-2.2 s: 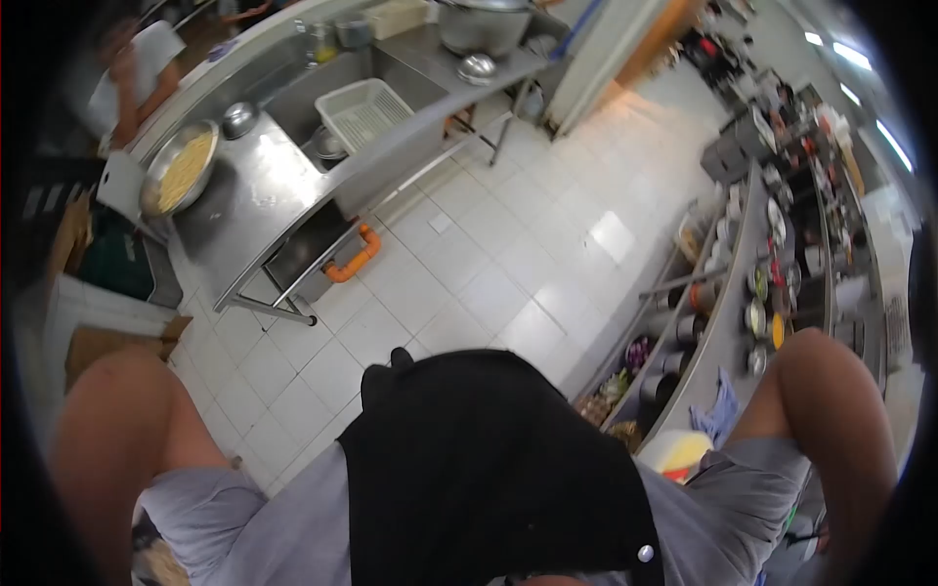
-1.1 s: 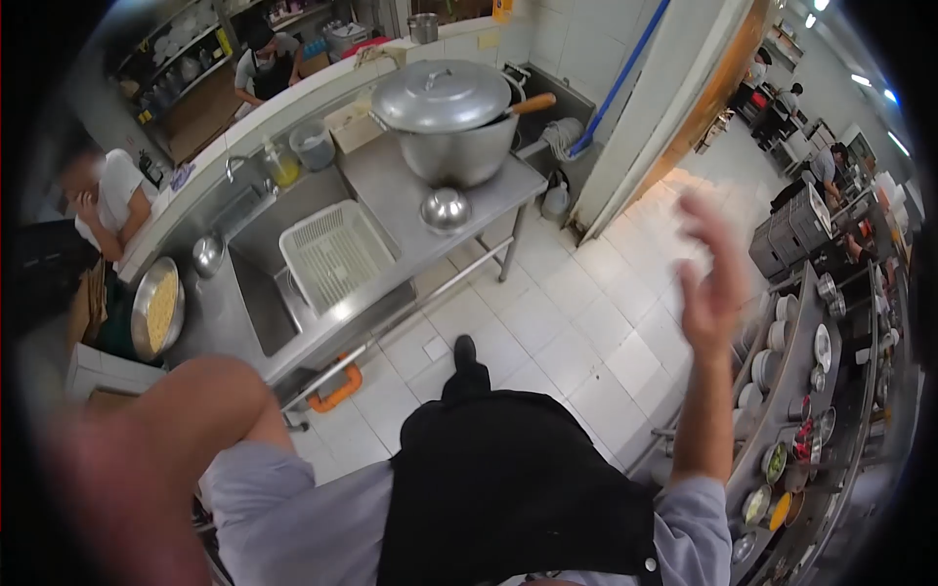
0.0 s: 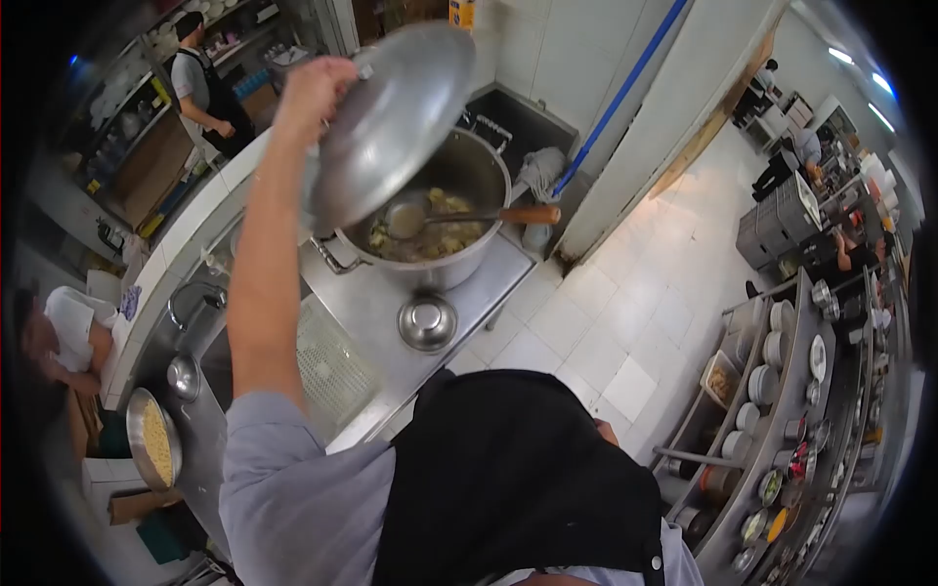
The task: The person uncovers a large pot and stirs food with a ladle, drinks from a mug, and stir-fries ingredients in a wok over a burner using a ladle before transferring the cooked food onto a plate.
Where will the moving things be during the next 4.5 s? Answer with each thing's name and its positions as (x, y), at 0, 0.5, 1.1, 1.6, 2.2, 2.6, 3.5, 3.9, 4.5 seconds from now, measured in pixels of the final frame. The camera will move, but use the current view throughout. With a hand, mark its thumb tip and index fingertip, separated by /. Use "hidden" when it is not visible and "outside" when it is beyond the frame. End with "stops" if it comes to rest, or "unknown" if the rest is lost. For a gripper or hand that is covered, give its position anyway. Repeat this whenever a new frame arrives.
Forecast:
large aluminum pot lid: (393, 125) (425, 192) (401, 142) (345, 151) (287, 191) (297, 203) (296, 189) stops
wooden-handled metal ladle: (472, 217) (472, 217) (472, 217) (472, 217) (452, 235) (465, 216) (487, 187) (480, 187) (464, 207)
left hand: (349, 68)/(352, 67) (423, 151)/(422, 149) (364, 103)/(362, 101) (285, 113)/(285, 113) (215, 168)/(219, 168) (226, 179)/(230, 179) (228, 156)/(231, 157) stops
right hand: (584, 416)/(585, 414) (599, 429)/(596, 434) (672, 382)/(669, 385) (568, 263)/(561, 231) (506, 277)/(488, 268) (502, 258)/(495, 258) (544, 219)/(537, 204) (535, 223)/(528, 205) (507, 243)/(497, 229)

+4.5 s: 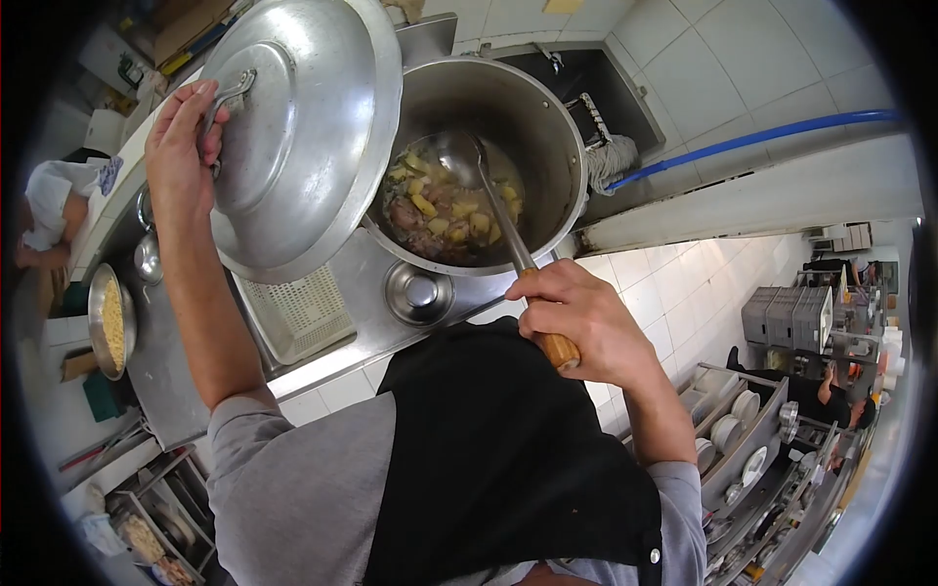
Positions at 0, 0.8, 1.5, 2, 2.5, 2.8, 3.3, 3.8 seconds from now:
large aluminum pot lid: (298, 138) (302, 141) (295, 154) (307, 142) (314, 124) (313, 117) (466, 164) (468, 160)
wooden-handled metal ladle: (511, 237) (549, 246) (544, 262) (553, 271) (548, 272) (560, 225) (594, 235) (562, 233)
left hand: (202, 83)/(209, 80) (209, 81)/(216, 78) (206, 100)/(212, 97) (223, 83)/(229, 78) (235, 55)/(241, 53) (237, 54)/(243, 51) (505, 108)/(508, 100) (518, 116)/(512, 114)
right hand: (543, 338)/(541, 327) (582, 354)/(574, 339) (597, 394)/(612, 373) (601, 372)/(609, 358) (613, 361)/(613, 350) (614, 315)/(627, 318) (642, 302)/(651, 261) (657, 379)/(655, 368)

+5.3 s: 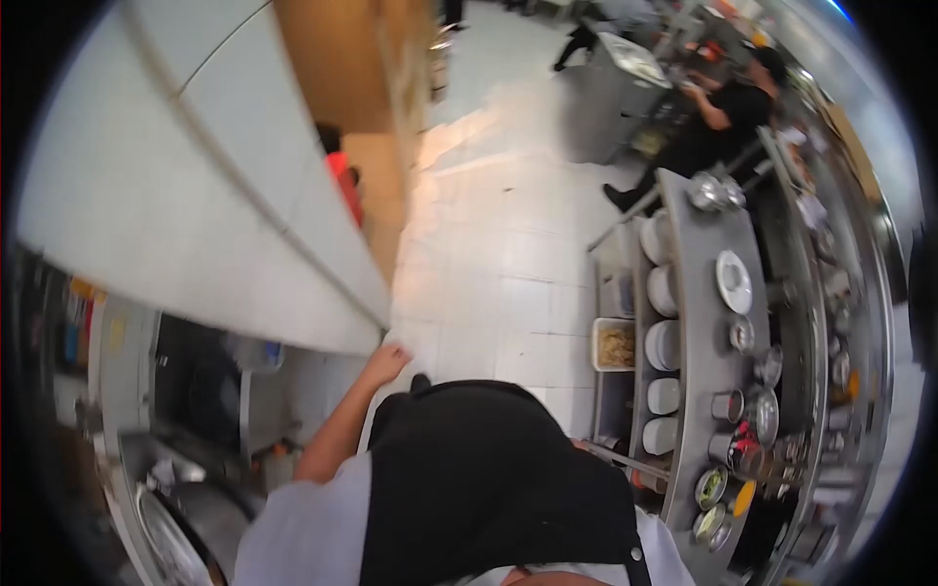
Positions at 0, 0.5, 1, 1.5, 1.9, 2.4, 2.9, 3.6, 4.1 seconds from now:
cylindrical steel canister: hidden hidden hidden (844, 413) (844, 413) (844, 413) (849, 400) (855, 388) hidden
left hand: (411, 352)/(403, 354) (438, 379)/(432, 381) (452, 297)/(448, 301) (528, 193)/(530, 195) (567, 219)/(565, 220) (597, 192)/(596, 194) (636, 223)/(635, 225) (598, 255)/(597, 255) (590, 262)/(588, 259)
right hand: (553, 438)/(555, 437) (574, 347)/(577, 345) (580, 297)/(581, 307) (615, 307)/(612, 313) (799, 282)/(793, 284) (851, 362)/(852, 371) (853, 400)/(856, 407) (858, 385)/(862, 396) (854, 367)/(861, 381)

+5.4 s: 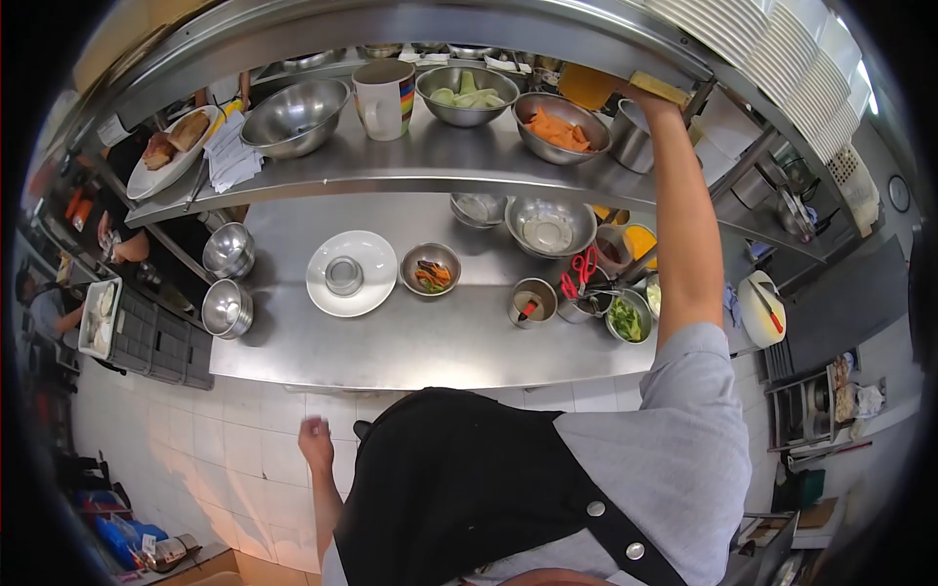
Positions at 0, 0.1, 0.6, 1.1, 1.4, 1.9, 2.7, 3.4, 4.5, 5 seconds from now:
yellow plastic mug: (585, 85) (586, 89) (564, 110) (575, 82) (563, 80) (501, 131) (490, 431) (488, 468) (413, 457) (218, 547)
left hand: (321, 418)/(319, 417) (328, 376)/(324, 374) (534, 175)/(499, 109) (587, 108)/(557, 96) (582, 102)/(536, 74) (529, 152)/(480, 97) (493, 414)/(455, 326) (508, 452)/(414, 365) (400, 408)/(352, 357) (214, 522)/(135, 472)
right hand: (597, 31)/(628, 14) (589, 40)/(614, 22) (564, 94)/(573, 77) (562, 94)/(580, 98) (599, 103)/(612, 76) (563, 149)/(577, 145) (560, 141)/(577, 135) (560, 139)/(574, 134) (559, 137)/(577, 128) (564, 128)/(595, 112)

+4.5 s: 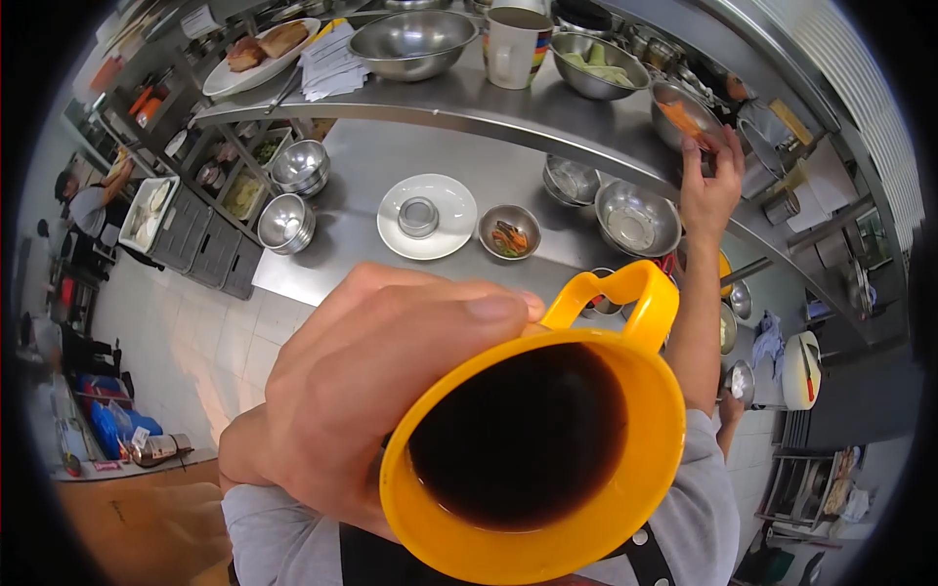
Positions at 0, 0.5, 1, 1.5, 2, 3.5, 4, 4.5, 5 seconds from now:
yellow plastic mug: (531, 447) (201, 501) (89, 458) (66, 413) (98, 426) (647, 127) (660, 121) (644, 125) (646, 125)
left hand: (536, 385)/(513, 310) (231, 478)/(136, 401) (100, 458)/(61, 400) (80, 443)/(42, 393) (113, 411)/(71, 367) (672, 154)/(650, 96) (685, 151)/(657, 92) (669, 151)/(637, 89) (668, 154)/(634, 91)
right hand: (686, 137)/(703, 133) (694, 129)/(724, 123) (461, 316)/(486, 297) (417, 402)/(428, 395) (466, 413)/(475, 414) (564, 419)/(560, 427) (574, 422)/(572, 427) (592, 368)/(588, 373) (710, 154)/(720, 145)

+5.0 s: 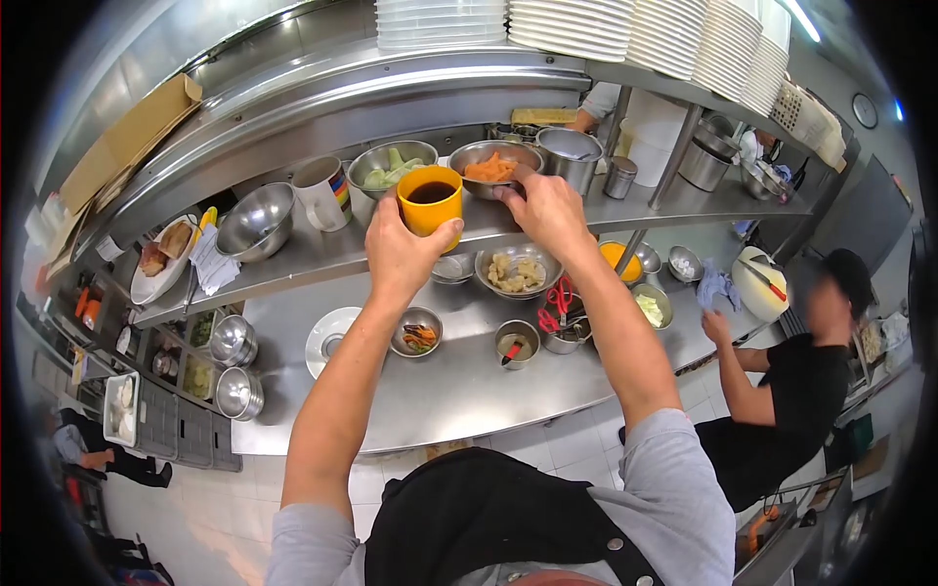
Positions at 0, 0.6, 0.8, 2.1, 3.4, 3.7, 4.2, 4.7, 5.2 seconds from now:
yellow plastic mug: (431, 205) (473, 183) (479, 177) (472, 169) (472, 169) (472, 169) hidden hidden hidden
steel bowl of sliced carrots: (494, 168) (590, 118) (596, 116) hidden hidden hidden hidden hidden hidden
left hand: (454, 220)/(408, 185) (494, 197)/(461, 164) (500, 188)/(469, 156) (345, 520)/(351, 519) (142, 498)/(142, 502) (138, 467)/(138, 471) (182, 478)/(183, 483) (167, 360)/(169, 362) (181, 335)/(186, 340)
right hand: (503, 189)/(513, 173) (572, 130)/(582, 121) (582, 132)/(592, 120) (444, 504)/(453, 503) (199, 474)/(211, 469) (192, 437)/(205, 437) (215, 394)/(228, 398) (222, 342)/(231, 344) (226, 279)/(234, 283)

